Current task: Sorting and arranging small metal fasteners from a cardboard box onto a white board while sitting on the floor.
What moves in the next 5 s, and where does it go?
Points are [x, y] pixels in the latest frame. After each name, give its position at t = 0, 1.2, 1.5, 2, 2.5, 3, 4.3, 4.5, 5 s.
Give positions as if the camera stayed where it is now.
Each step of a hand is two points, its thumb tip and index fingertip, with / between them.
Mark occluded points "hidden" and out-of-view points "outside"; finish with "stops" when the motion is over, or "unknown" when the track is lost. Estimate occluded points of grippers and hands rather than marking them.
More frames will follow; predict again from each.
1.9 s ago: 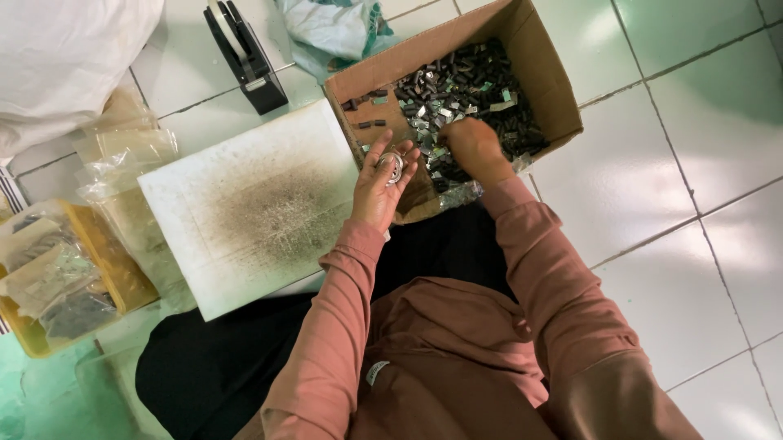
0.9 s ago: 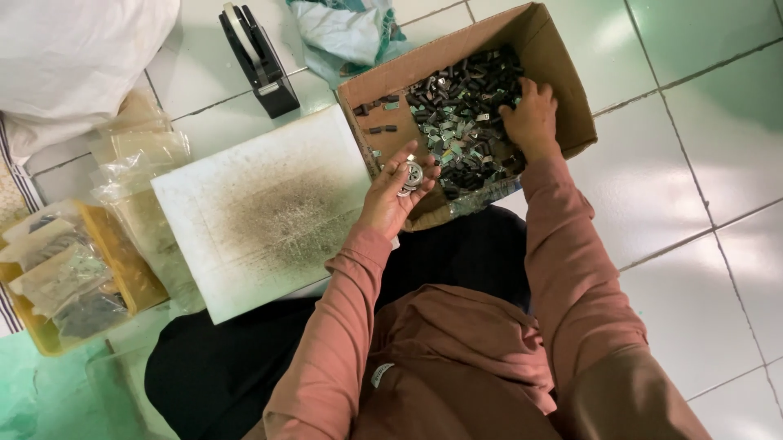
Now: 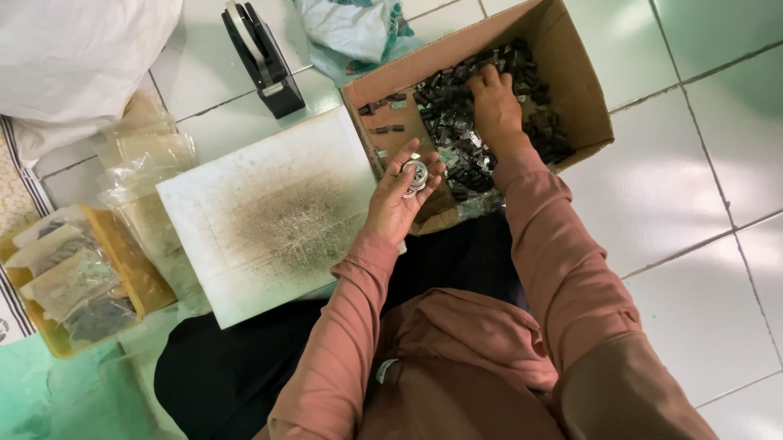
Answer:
left hand: [411, 168]/[418, 143] [409, 167]/[413, 142] [407, 167]/[410, 141] [413, 170]/[421, 148] [409, 170]/[415, 144] [407, 169]/[412, 141] [405, 167]/[408, 140] stops
right hand: [488, 101]/[471, 84] [472, 126]/[465, 98] [492, 130]/[490, 113] [462, 152]/[454, 142] [500, 124]/[475, 113] [484, 125]/[464, 109] [465, 143]/[456, 140] [452, 172]/[445, 153] [455, 159]/[460, 147]

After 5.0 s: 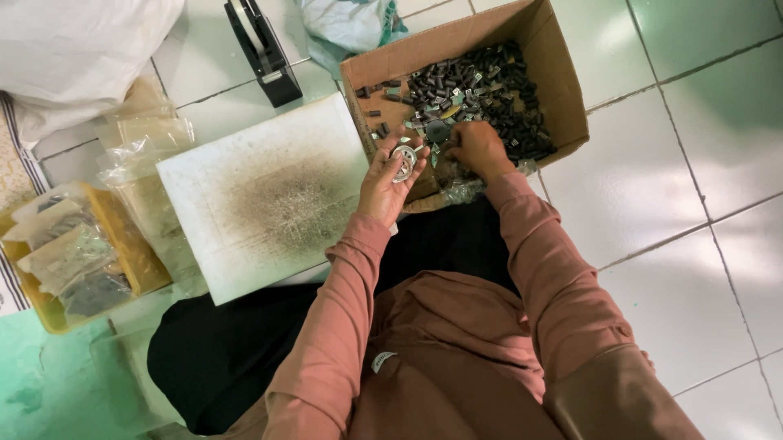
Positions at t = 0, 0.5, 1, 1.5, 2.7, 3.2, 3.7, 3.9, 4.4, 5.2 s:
stack of round metal discs: [403, 163] [316, 231] [271, 271] [278, 264] [259, 237] [258, 243] [248, 240] stops
perforated metal disc: hidden [458, 137] [271, 195] [240, 199] stops
perforated metal disc: hidden hidden [303, 195] [275, 190] [252, 207] stops
perforated metal disc: hidden hidden hidden hidden hidden [263, 236] [270, 206] [268, 205] [260, 212] [260, 212]
left hand: [399, 154]/[402, 129] [308, 224]/[309, 198] [252, 266]/[258, 245] [261, 255]/[266, 235] [235, 238]/[237, 212] [246, 241]/[238, 218] [240, 241]/[226, 221] [231, 245]/[225, 223] [247, 241]/[233, 221] [234, 245]/[224, 222]
right hand: [450, 154]/[455, 143] [459, 131]/[463, 121] [288, 179]/[285, 172] [268, 182]/[258, 165] [244, 261]/[243, 229] [264, 227]/[266, 223] [273, 203]/[277, 195] [275, 210]/[273, 195] [251, 246]/[260, 231] [250, 264]/[250, 240]

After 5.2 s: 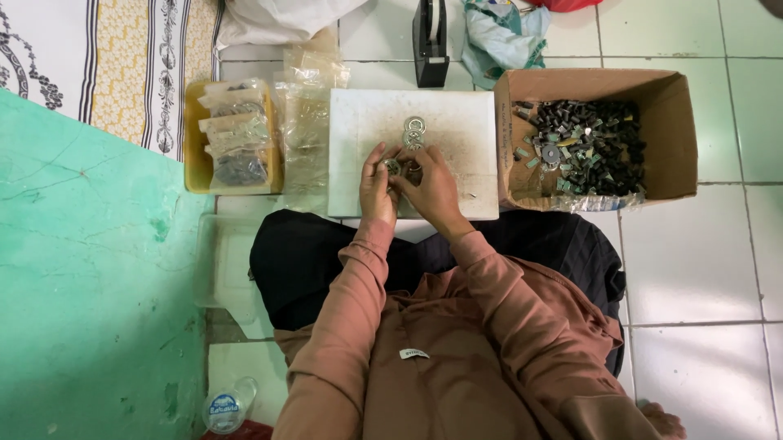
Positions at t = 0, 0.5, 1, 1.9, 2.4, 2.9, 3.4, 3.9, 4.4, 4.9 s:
stack of round metal discs: [390, 169] [385, 173] [385, 176] [385, 173] [385, 170] [386, 169] [386, 171] [390, 170] [429, 127] [425, 129]
perforated metal disc: [399, 167] [413, 158] stops
perforated metal disc: hidden hidden [387, 179] [413, 176] stops
left hand: [381, 163]/[379, 144] [374, 163]/[375, 144] [365, 162]/[377, 143] [378, 165]/[375, 143] [380, 165]/[376, 142] [376, 164]/[378, 142] [379, 164]/[380, 142] [383, 163]/[386, 142] [377, 159]/[381, 139] [415, 163]/[416, 144]
right hand: [392, 181]/[402, 161] [412, 171]/[418, 161] [386, 183]/[394, 170] [414, 176]/[418, 164] [389, 184]/[394, 170] [493, 157]/[492, 147] [393, 177]/[396, 164] [389, 177]/[394, 165] [432, 127]/[436, 117] [485, 127]/[487, 122]

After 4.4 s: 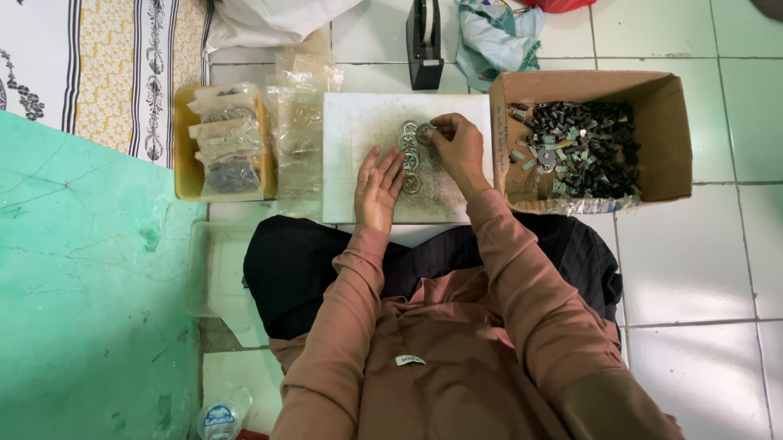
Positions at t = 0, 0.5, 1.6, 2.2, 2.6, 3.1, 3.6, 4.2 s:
left hand: [374, 167]/[378, 146] [412, 171]/[413, 151] [539, 208]/[533, 203] stops
right hand: [429, 133]/[434, 124] [482, 133]/[484, 128] [605, 173]/[607, 172] [567, 189]/[561, 192] [624, 133]/[606, 120] [560, 166]/[553, 132] [618, 149]/[615, 137] [576, 187]/[564, 169]

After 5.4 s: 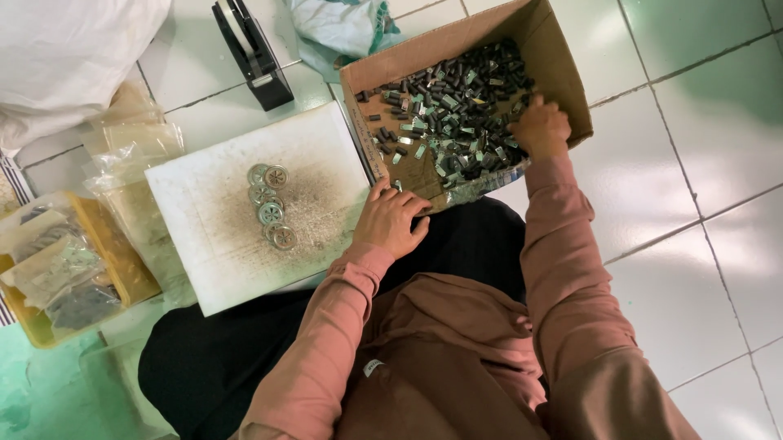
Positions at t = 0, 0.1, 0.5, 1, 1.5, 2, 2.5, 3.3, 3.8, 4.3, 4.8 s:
right hand: [507, 128]/[535, 109] [487, 132]/[515, 123] [419, 148]/[417, 124] [503, 118]/[516, 103] [490, 144]/[503, 120] [492, 99]/[497, 84] [502, 91]/[521, 61] [455, 159]/[460, 162] [475, 82]/[471, 72] [473, 180]/[464, 181] [488, 98]/[490, 90]

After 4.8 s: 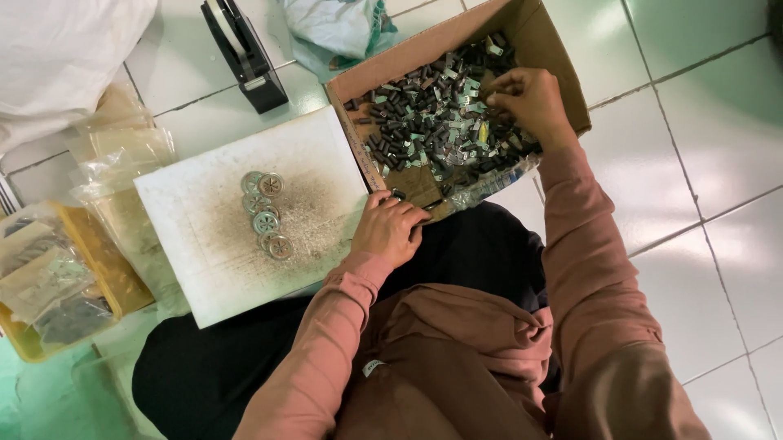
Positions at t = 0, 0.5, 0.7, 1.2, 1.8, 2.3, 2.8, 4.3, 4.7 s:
right hand: [489, 99]/[491, 91] [470, 131]/[465, 116] [437, 164]/[428, 157] [516, 148]/[500, 158] [443, 125]/[450, 111] [469, 124]/[483, 124] [457, 104]/[468, 112] [487, 104]/[478, 87] [449, 116]/[429, 94]

